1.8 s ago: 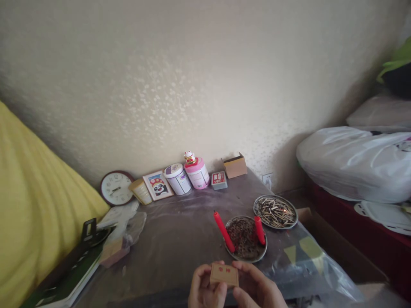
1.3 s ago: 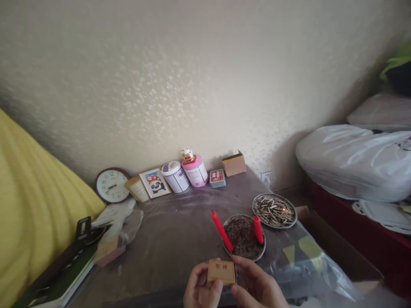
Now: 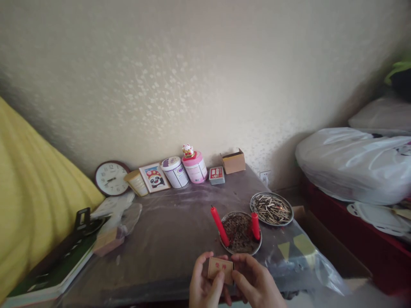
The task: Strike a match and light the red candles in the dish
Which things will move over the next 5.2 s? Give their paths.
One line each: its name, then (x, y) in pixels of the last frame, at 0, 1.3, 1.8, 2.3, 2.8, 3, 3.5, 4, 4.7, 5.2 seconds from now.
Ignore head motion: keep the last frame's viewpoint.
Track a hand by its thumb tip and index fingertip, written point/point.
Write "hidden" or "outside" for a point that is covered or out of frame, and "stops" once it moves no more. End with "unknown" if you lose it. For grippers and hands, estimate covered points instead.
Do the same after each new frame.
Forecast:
small brown matchbox: (220, 269) (218, 270) (219, 270) (206, 264) (214, 266) (219, 268) (232, 277) (237, 279) (226, 267) (223, 263)
left hand: (222, 268)/(209, 254) (223, 263)/(226, 278) (224, 264)/(225, 277) (210, 257)/(216, 267) (214, 259)/(223, 268) (219, 260)/(230, 268) (231, 269)/(239, 275) (226, 268)/(252, 277) (235, 279)/(220, 253) (228, 273)/(216, 251)
right hand: (231, 269)/(228, 263) (240, 268)/(234, 273) (240, 266)/(237, 276) (243, 257)/(241, 266) (238, 257)/(238, 270) (236, 260)/(235, 273) (242, 259)/(241, 268) (244, 256)/(242, 264) (240, 257)/(240, 266) (242, 261)/(238, 267)

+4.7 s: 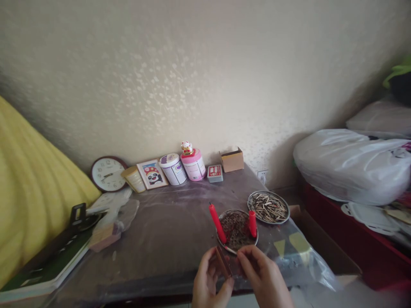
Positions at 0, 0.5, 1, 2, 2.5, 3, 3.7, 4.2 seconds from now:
small brown matchbox: (223, 263) (219, 259) (226, 264) (212, 251) (215, 254) (220, 258) (223, 261) hidden
wooden matchstick: (232, 250) (230, 251) (231, 248) (233, 243) (233, 243) (232, 256) (234, 259) (233, 253)
left hand: (231, 275)/(217, 250) (224, 269)/(213, 248) (230, 279)/(215, 250) (202, 259)/(210, 248) (205, 260)/(213, 251) (213, 263)/(221, 252) (221, 265)/(226, 260) unknown
right hand: (237, 254)/(236, 262) (239, 258)/(234, 263) (229, 262)/(229, 271) (239, 249)/(235, 245) (243, 247)/(236, 242) (240, 262)/(235, 258) (242, 263)/(239, 262) (239, 264)/(234, 263)

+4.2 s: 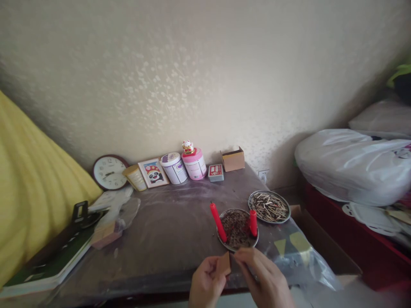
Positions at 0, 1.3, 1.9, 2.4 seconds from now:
wooden matchstick: (233, 253) (242, 242) (239, 245) (239, 246)
right hand: (240, 264)/(235, 263) (249, 236)/(259, 260) (248, 237)/(249, 251) (247, 243)/(245, 246)

